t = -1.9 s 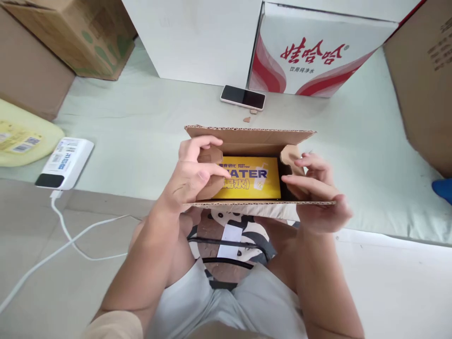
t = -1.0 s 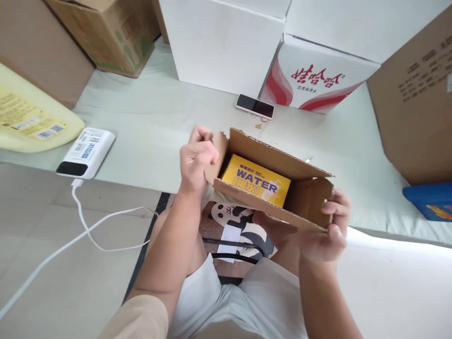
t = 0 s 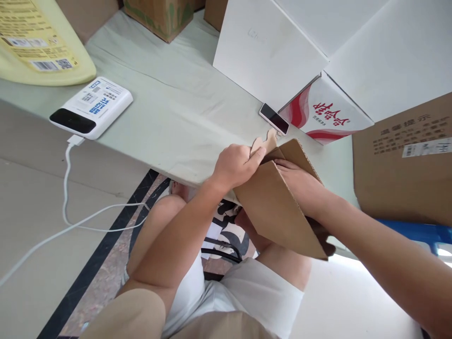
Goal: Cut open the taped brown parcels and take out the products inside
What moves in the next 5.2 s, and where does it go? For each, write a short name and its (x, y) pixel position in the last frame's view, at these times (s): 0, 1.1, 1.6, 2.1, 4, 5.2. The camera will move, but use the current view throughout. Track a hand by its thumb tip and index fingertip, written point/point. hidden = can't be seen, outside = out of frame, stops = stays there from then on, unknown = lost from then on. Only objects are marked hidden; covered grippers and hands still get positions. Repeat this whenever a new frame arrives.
brown cardboard parcel: (282, 202) (277, 179) (273, 163) hidden (238, 120) (238, 120)
yellow WATER product box: hidden (296, 187) (312, 182) (329, 178) (328, 129) (342, 150)
left hand: (263, 148)/(242, 166) (257, 136)/(233, 152) (244, 127)/(226, 147) unknown
right hand: (263, 190)/(251, 184) (306, 192)/(274, 180) unknown

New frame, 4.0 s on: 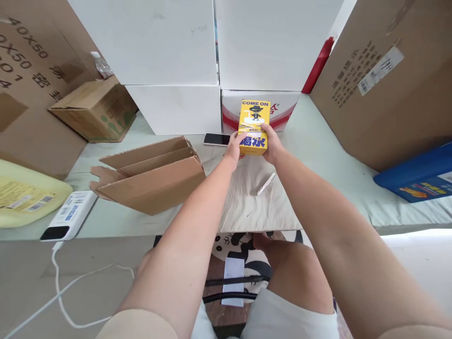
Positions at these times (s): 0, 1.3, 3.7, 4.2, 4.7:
brown cardboard parcel: (152, 176) (152, 176) (309, 118) stops
yellow WATER product box: (254, 126) (302, 124) hidden hidden hidden
right hand: (258, 121)/(254, 125) (308, 123)/(302, 129) (328, 114)/(308, 122) (269, 123)/(257, 137) (141, 149)/(141, 139)

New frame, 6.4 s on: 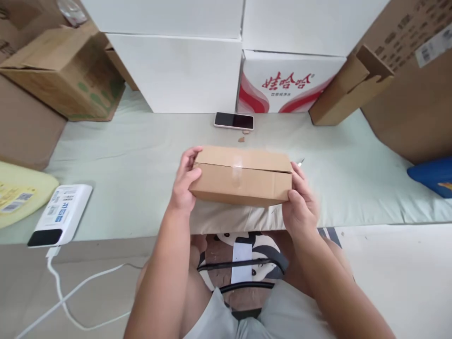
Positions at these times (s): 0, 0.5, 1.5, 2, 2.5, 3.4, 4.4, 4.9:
brown cardboard parcel: (242, 176) (240, 174) (277, 206) stops
white utility knife: (300, 163) (300, 163) (408, 198) hidden hidden (354, 248) (365, 241) (404, 222)
left hand: (200, 170)/(200, 152) (209, 172)/(206, 153) (240, 211)/(232, 194) (242, 211)/(236, 196) (241, 209)/(236, 194) (241, 210)/(236, 195) (241, 211)/(236, 196) (241, 203)/(235, 183)
right hand: (287, 188)/(288, 170) (297, 190)/(289, 175) (393, 207)/(385, 167) unknown

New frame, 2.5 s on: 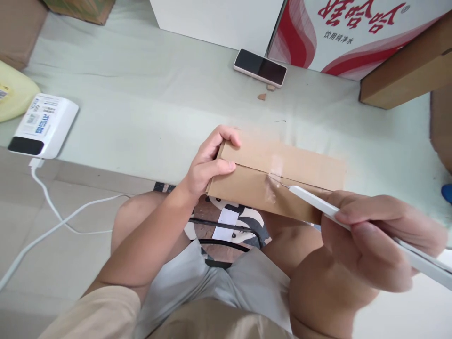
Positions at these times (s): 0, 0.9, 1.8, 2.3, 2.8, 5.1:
brown cardboard parcel: (277, 176) (279, 177) (278, 177) (286, 182) (250, 126) (289, 160)
white utility knife: hidden (361, 244) (377, 240) (438, 234) (301, 162) (304, 157)
left hand: (236, 167)/(235, 148) (236, 168)/(235, 149) (235, 169)/(235, 152) (239, 156)/(238, 136) (209, 105)/(185, 139) (275, 141)/(263, 131)

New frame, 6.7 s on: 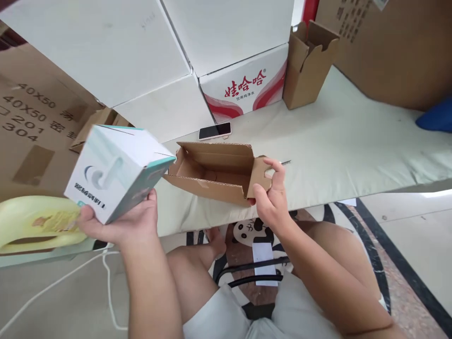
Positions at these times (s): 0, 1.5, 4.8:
brown cardboard parcel: (218, 173) (306, 82) hidden
white and teal lint remover box: (119, 171) (214, 184) (293, 72)
left hand: (97, 198)/(112, 178) (152, 190)/(160, 180) (240, 202)/(231, 210)
right hand: (253, 188)/(259, 163) (323, 87)/(336, 89) unknown

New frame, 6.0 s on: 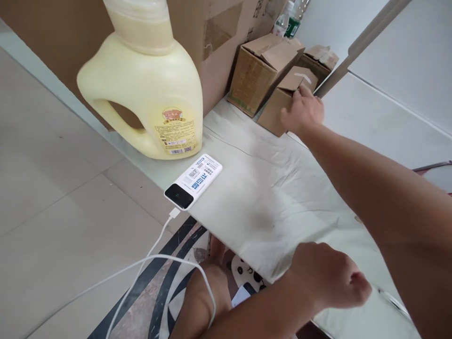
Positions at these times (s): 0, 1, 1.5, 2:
white utility knife: (392, 301) (388, 283) outside outside
brown cardboard parcel: (288, 99) outside hidden hidden
left hand: (360, 282)/(344, 288) (416, 275)/(402, 241) outside/(447, 310) outside/(439, 313)
right hand: (283, 109)/(287, 101) (425, 310)/(405, 293) unknown

